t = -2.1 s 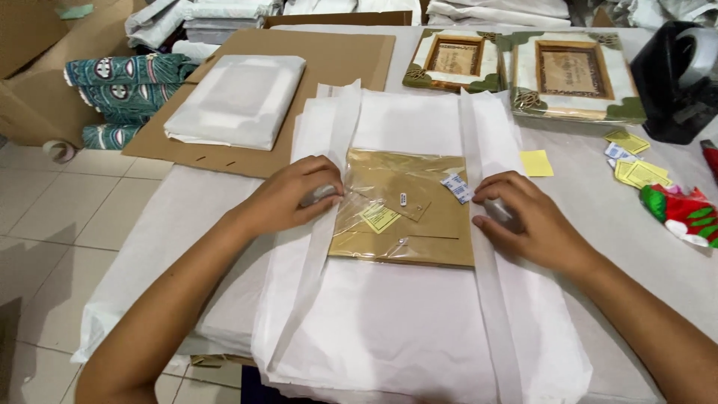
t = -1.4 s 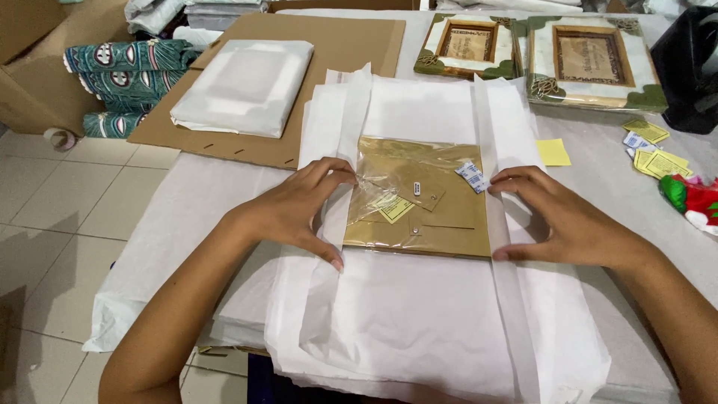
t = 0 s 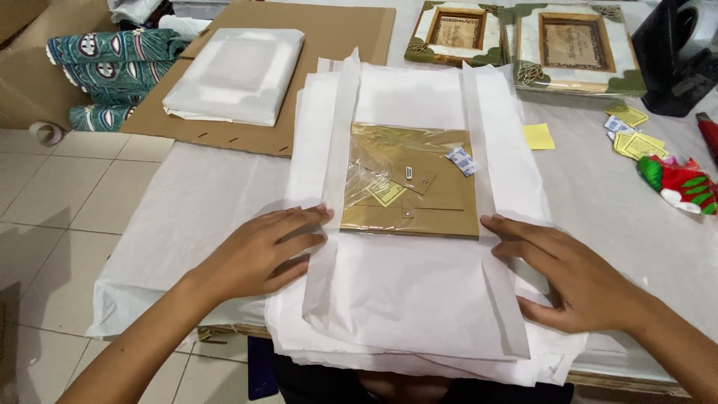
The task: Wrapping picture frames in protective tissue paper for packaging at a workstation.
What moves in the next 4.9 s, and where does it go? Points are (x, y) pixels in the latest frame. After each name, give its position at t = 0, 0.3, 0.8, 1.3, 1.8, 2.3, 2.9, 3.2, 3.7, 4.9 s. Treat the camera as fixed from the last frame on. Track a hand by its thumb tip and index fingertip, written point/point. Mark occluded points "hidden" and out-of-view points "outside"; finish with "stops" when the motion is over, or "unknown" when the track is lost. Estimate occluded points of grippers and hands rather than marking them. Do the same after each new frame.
white tissue paper sheet: (409, 242) (411, 243) (411, 245) (411, 243) (411, 242) (412, 242) (415, 221) (413, 212) (413, 175) (407, 165)
left hand: (312, 260)/(322, 242) (315, 250)/(324, 240) (314, 248)/(328, 228) (312, 245)/(330, 234) (303, 243)/(325, 243) (318, 248)/(325, 240) (321, 216)/(308, 223) (319, 213)/(302, 230) (321, 190)/(298, 209) (337, 160)/(328, 163)
right hand: (516, 298)/(496, 258) (514, 280)/(495, 258) (534, 284)/(495, 254) (515, 263)/(501, 255) (519, 267)/(503, 256) (503, 276)/(495, 250) (508, 247)/(501, 232) (506, 239)/(520, 252) (501, 198)/(541, 217) (484, 172)/(505, 189)

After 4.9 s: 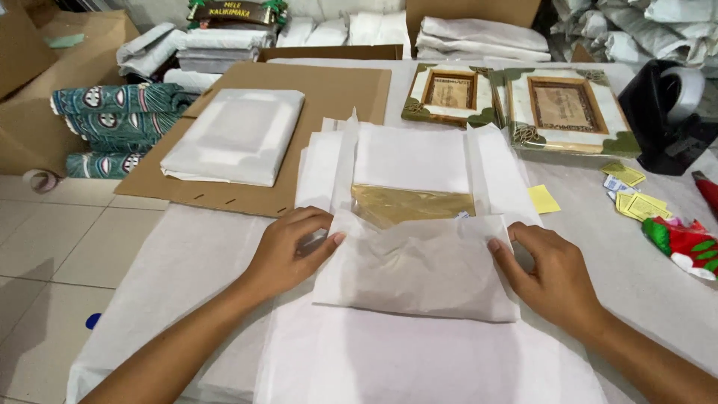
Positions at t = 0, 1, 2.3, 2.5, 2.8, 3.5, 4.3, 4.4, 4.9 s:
left hand: (341, 236)/(332, 236) (332, 222)/(315, 241) (337, 214)/(340, 216) (338, 212)/(339, 215) (346, 217)/(338, 233) (349, 220)/(350, 214) (348, 220)/(355, 215) (347, 219)/(356, 215) (348, 219)/(353, 201)
right hand: (495, 245)/(518, 262) (506, 238)/(532, 261) (502, 230)/(502, 228) (501, 231)/(503, 227) (504, 224)/(511, 234) (501, 220)/(506, 230) (496, 224)/(498, 226) (496, 224)/(499, 218) (493, 223)/(488, 202)

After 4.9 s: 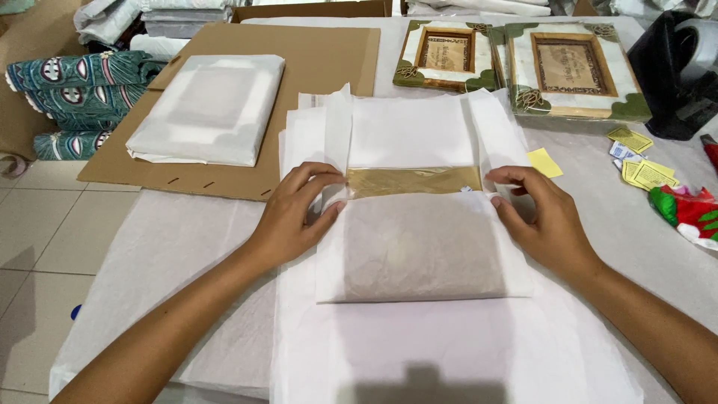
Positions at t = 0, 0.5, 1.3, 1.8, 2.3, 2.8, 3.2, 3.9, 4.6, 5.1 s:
left hand: (340, 201)/(345, 181) (341, 202)/(347, 176) (344, 209)/(335, 170) (347, 209)/(332, 166) (343, 203)/(323, 164) (344, 203)/(331, 166) (342, 203)/(330, 164) (341, 201)/(325, 158) (335, 200)/(331, 166) (336, 201)/(343, 179)
right hand: (498, 200)/(492, 177) (499, 200)/(485, 182) (493, 205)/(483, 164) (493, 208)/(484, 165) (490, 200)/(487, 160) (491, 200)/(488, 160) (494, 202)/(493, 167) (491, 202)/(488, 162) (491, 198)/(503, 154) (491, 196)/(485, 180)

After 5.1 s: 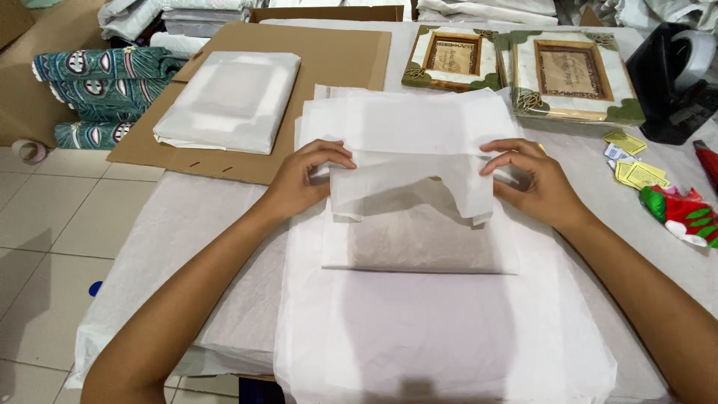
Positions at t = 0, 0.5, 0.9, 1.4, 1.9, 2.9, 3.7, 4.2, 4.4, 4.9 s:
left hand: (344, 186)/(352, 166) (344, 185)/(341, 174) (335, 190)/(328, 197) (400, 280)/(404, 219) (425, 274)/(444, 223) (423, 249)/(428, 201) (422, 243)/(419, 204) (420, 246)/(381, 244) (395, 251)/(405, 228) (335, 204)/(357, 198)
right hand: (488, 187)/(482, 171) (485, 191)/(482, 170) (488, 169)/(482, 174) (495, 172)/(490, 180) (493, 170)/(485, 178) (525, 196)/(495, 180) (500, 207)/(493, 203) (477, 278)/(494, 234) (478, 279)/(489, 225) (478, 280)/(492, 231)

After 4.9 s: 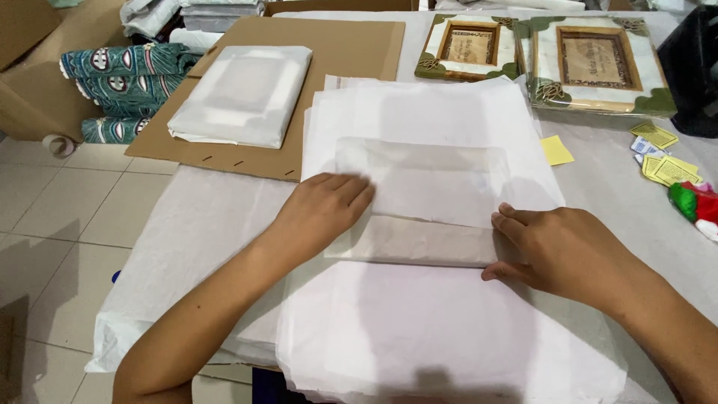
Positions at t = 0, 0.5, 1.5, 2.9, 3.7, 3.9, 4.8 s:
white tissue paper sheet: (420, 202) (421, 204) (421, 204) (432, 194) (426, 190) stops
left hand: (343, 196)/(364, 190) (339, 215)/(347, 214) (431, 265)/(425, 244) (433, 260)/(435, 223) (424, 264)/(422, 223) (428, 256)/(427, 220) (428, 256)/(430, 219)
right hand: (489, 276)/(505, 225) (490, 276)/(504, 223) (451, 268)/(448, 228) outside outside outside outside

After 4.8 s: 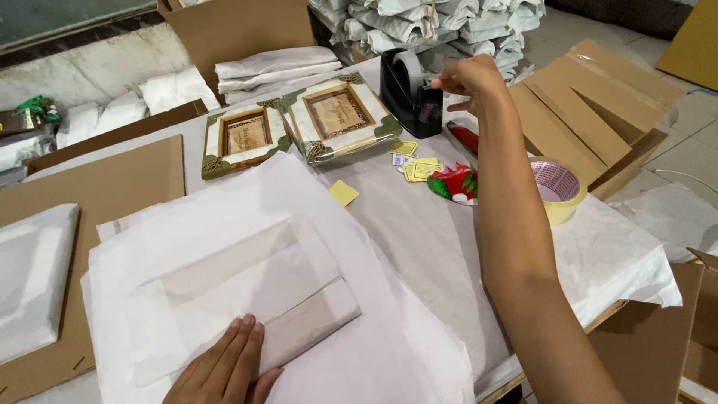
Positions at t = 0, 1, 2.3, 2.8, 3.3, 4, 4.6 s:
white tissue paper sheet: (245, 297) (246, 296) (245, 294) (240, 300) (236, 312) (241, 320) (243, 314)
piece of clear tape: hidden (426, 91) hidden hidden hidden (251, 312) (258, 324)
left hand: (280, 361)/(259, 326) (281, 359)/(260, 326) (281, 358)/(258, 324) (281, 359)/(259, 321) (272, 376)/(250, 336) (272, 379)/(242, 349) (270, 377)/(249, 348)
right hand: (445, 75)/(444, 74) (428, 94)/(439, 92) (446, 127)/(463, 102) (445, 57)/(463, 44) unknown

